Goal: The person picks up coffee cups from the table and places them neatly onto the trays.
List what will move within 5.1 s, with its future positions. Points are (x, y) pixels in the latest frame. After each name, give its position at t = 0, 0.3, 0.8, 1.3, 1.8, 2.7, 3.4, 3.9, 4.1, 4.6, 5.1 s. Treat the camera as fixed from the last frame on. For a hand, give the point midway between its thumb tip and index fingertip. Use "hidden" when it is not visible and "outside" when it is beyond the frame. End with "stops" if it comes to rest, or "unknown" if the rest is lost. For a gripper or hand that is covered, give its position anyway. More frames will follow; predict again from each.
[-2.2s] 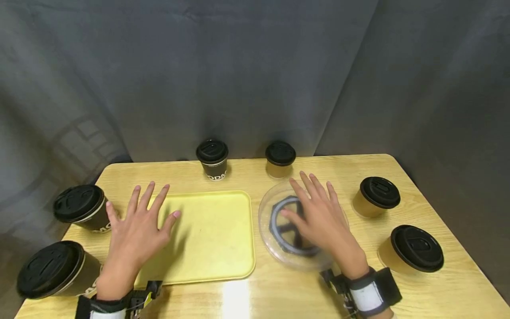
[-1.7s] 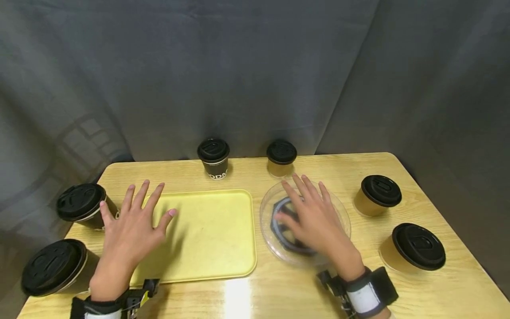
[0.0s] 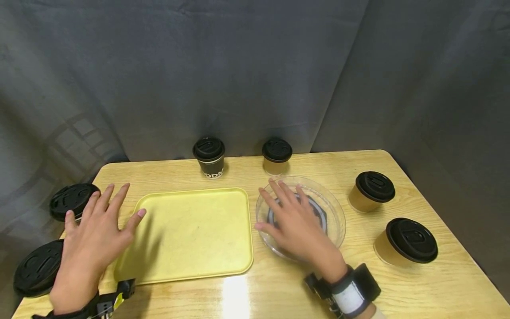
right hand: (259, 208) (256, 211) (252, 214) (247, 219) (242, 224) (231, 237) unknown

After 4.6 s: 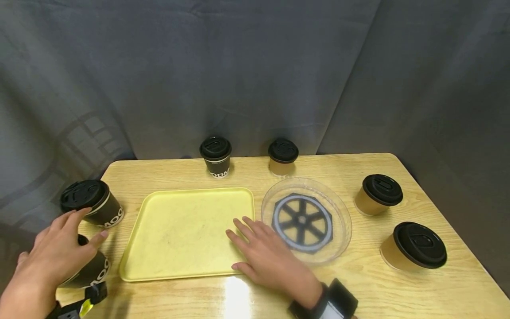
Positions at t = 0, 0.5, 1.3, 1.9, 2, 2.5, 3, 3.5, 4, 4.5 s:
black coffee cup with black lid: (66, 263) (66, 263) (66, 263) (66, 263) (66, 263) (68, 263) (67, 260) (75, 249) (89, 235) (106, 227)
left hand: (95, 217) (94, 220) (90, 231) (86, 235) (86, 236) (84, 242) (84, 239) (91, 226) (106, 214) (125, 206)
right hand: (230, 252) (229, 255) (231, 259) (234, 262) (235, 263) stops

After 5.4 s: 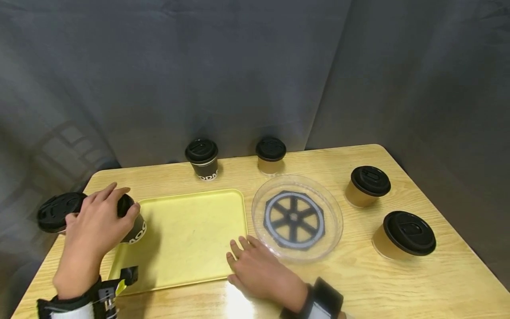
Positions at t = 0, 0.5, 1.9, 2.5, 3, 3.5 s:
black coffee cup with black lid: (116, 219) (126, 210) (147, 201) stops
left hand: (132, 197) (143, 190) (161, 185) (162, 183) (162, 181) (155, 178)

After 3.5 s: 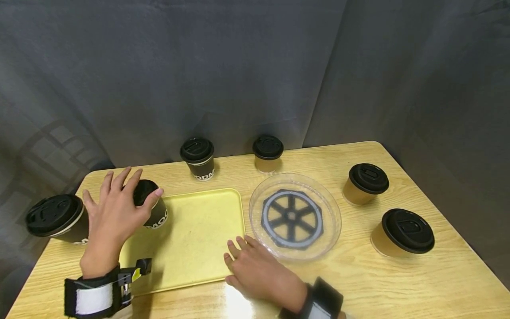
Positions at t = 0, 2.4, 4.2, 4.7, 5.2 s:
left hand: (149, 179) (83, 189) (65, 201) (63, 204) (65, 205)

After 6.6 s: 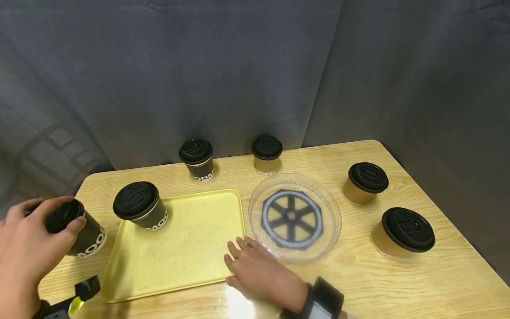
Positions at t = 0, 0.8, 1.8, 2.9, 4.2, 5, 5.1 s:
black coffee cup with black lid: (72, 227) (94, 228) (128, 234) (175, 228) stops
left hand: (64, 209) (98, 213) (142, 221) (190, 228) (194, 238) (194, 234) (193, 231)

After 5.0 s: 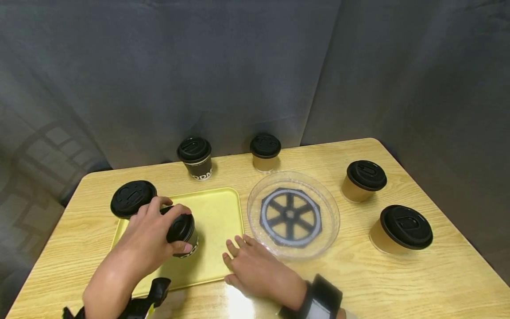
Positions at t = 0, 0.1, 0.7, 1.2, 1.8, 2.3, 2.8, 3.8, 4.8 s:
left hand: (193, 233) (192, 229) (155, 215) (137, 233) (142, 254) (115, 274) (134, 258) (146, 267) (145, 266)

